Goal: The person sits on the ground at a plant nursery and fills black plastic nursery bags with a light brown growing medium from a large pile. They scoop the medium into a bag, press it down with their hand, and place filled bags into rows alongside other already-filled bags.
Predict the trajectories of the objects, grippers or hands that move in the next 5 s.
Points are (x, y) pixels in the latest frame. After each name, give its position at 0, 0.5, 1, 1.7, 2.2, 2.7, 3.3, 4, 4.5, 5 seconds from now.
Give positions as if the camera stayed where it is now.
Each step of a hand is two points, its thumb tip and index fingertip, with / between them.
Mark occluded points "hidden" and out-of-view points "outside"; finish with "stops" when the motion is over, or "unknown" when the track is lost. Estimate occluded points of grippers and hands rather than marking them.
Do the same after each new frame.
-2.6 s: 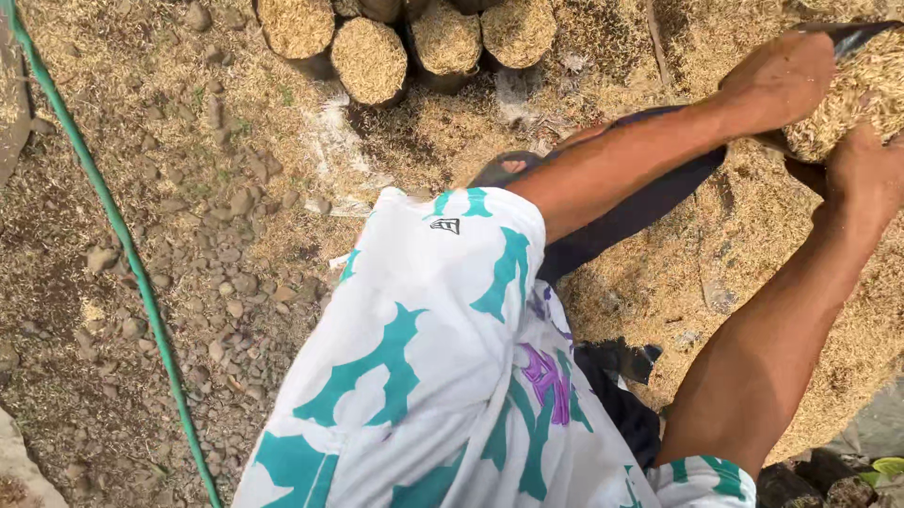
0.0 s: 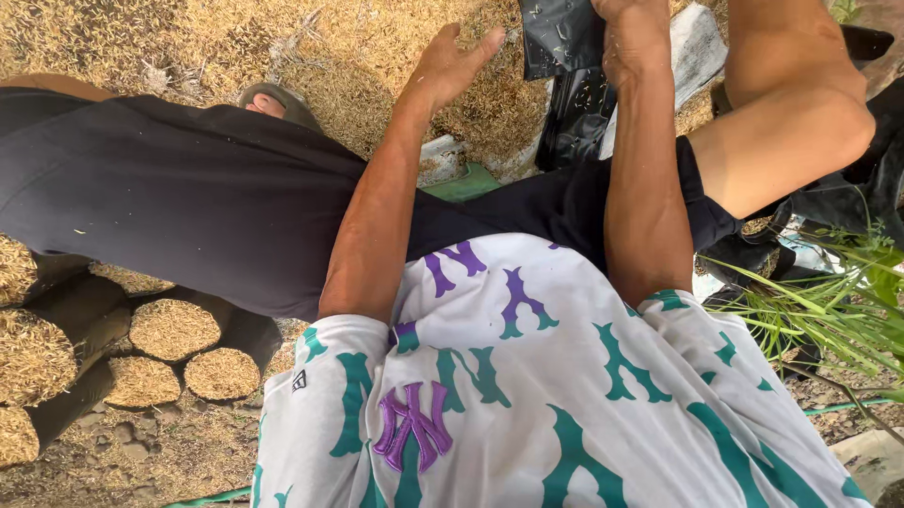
black plastic nursery bag: hidden (440, 15) (374, 38) (368, 18) (362, 37) (413, 10) (383, 49) (402, 26) (404, 24) (387, 15)
left hand: (501, 30)/(461, 9) (438, 15)/(437, 29) outside/(372, 12) (339, 7)/(345, 22) (340, 28)/(339, 29) (388, 5)/outside (368, 15)/(376, 21) (412, 40)/(417, 40) (372, 16)/(381, 22) outside/(371, 6)

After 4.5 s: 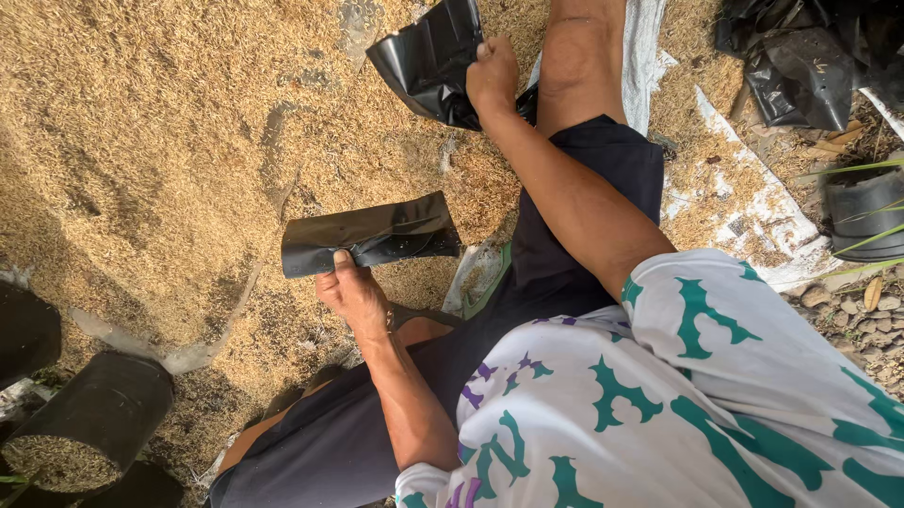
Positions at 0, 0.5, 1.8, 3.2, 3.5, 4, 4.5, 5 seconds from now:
black plastic nursery bag: (370, 236) (365, 229) (457, 145) (379, 234) (362, 196) (366, 233) (363, 174) (429, 55)
crumpled empty black plastic bag: (431, 63) hidden hidden (475, 129) stops
left hand: (349, 254)/(357, 249) (343, 233)/(356, 228) (465, 209)/(464, 215) (352, 227)/(349, 221) (343, 234)/(339, 238) (365, 226)/(363, 222) (352, 209)/(342, 214) (446, 78)/(423, 74)
right hand: (474, 49)/(469, 51) (354, 244)/(349, 230) (450, 83)/(465, 80) (365, 224)/(366, 215) (366, 175)/(369, 174) (359, 209)/(358, 210) (386, 119)/(387, 122) (451, 105)/(455, 90)

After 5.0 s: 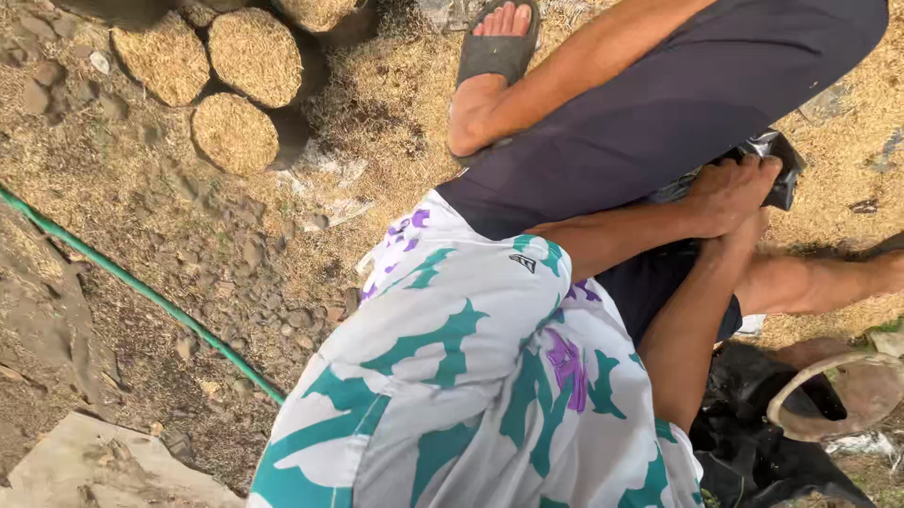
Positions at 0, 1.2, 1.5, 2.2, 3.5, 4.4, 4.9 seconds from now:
black plastic nursery bag: (774, 167) (752, 199) (743, 199) (853, 223) outside outside outside
left hand: (761, 185)/(769, 162) (735, 187)/(736, 166) (766, 230)/(770, 215) (817, 275)/(869, 243) unknown
right hand: (700, 168)/(703, 170) (723, 196)/(717, 195) (727, 202)/(736, 197) (876, 240)/outside outside (698, 85)/(702, 70) outside

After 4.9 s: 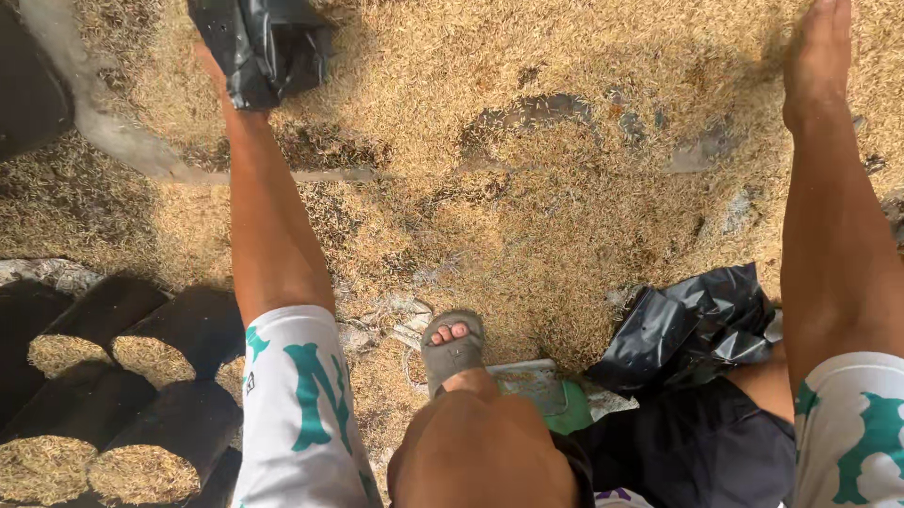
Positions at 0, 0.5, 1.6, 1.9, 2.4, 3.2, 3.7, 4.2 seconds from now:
black plastic nursery bag: (266, 45) (516, 130) (421, 238) (408, 244) (370, 291) (416, 265) (434, 241) (439, 232)
left hand: outside (508, 95)/(492, 65) (393, 238)/(389, 218) (435, 264)/(414, 239) (350, 316)/(319, 297) (395, 276)/(371, 252) (401, 222)/(389, 211) (422, 226)/(420, 209)
right hand: outside (599, 23)/outside unknown

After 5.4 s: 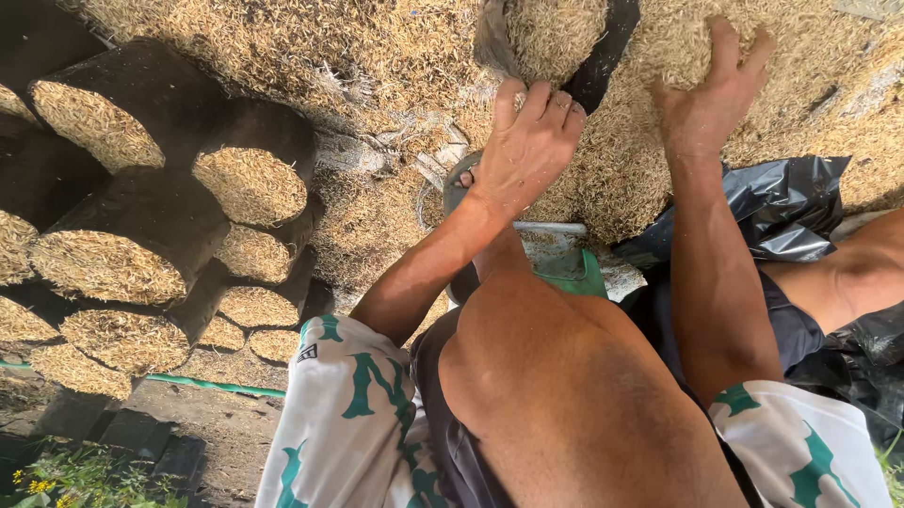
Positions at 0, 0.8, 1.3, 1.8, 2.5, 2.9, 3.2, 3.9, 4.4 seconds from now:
black plastic nursery bag: (557, 45) (564, 30) (553, 40) (558, 43) (558, 42) (542, 45) (538, 52) (353, 73) (516, 66)
left hand: (555, 129)/(565, 108) (498, 75)/(465, 1) (509, 28)/outside (516, 20)/outside (522, 39)/outside (512, 56)/(457, 15) (483, 52)/(452, 12) (305, 122)/(307, 90) (435, 100)/(424, 52)
right hand: (650, 81)/(709, 28) (525, 69)/(534, 23) unknown

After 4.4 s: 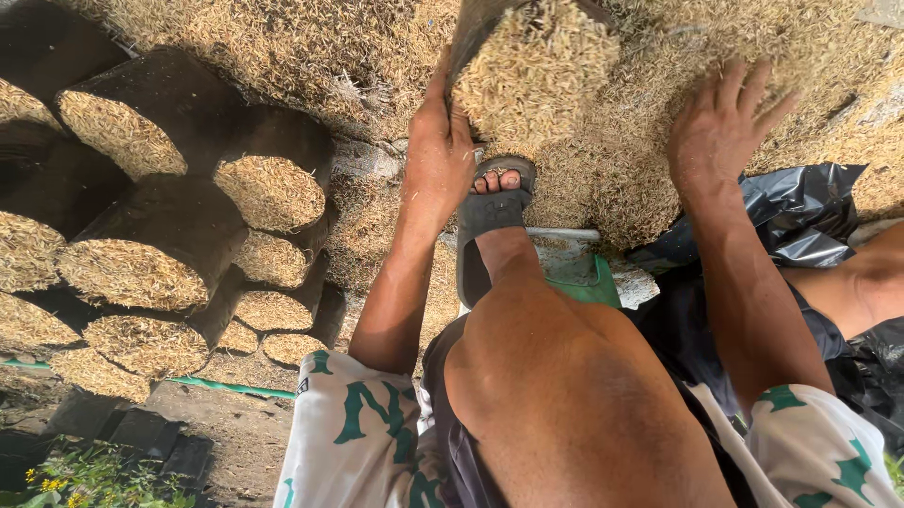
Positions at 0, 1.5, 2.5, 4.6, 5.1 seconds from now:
black plastic nursery bag: (534, 73) (572, 43) (559, 49) hidden (527, 54)
left hand: (452, 107)/(442, 60) (508, 11)/(510, 4) (509, 2)/(506, 10) unknown
right hand: (691, 95)/(709, 72) (593, 106)/(575, 64) (542, 127)/(565, 60) (659, 93)/(689, 44) (533, 74)/(544, 22)

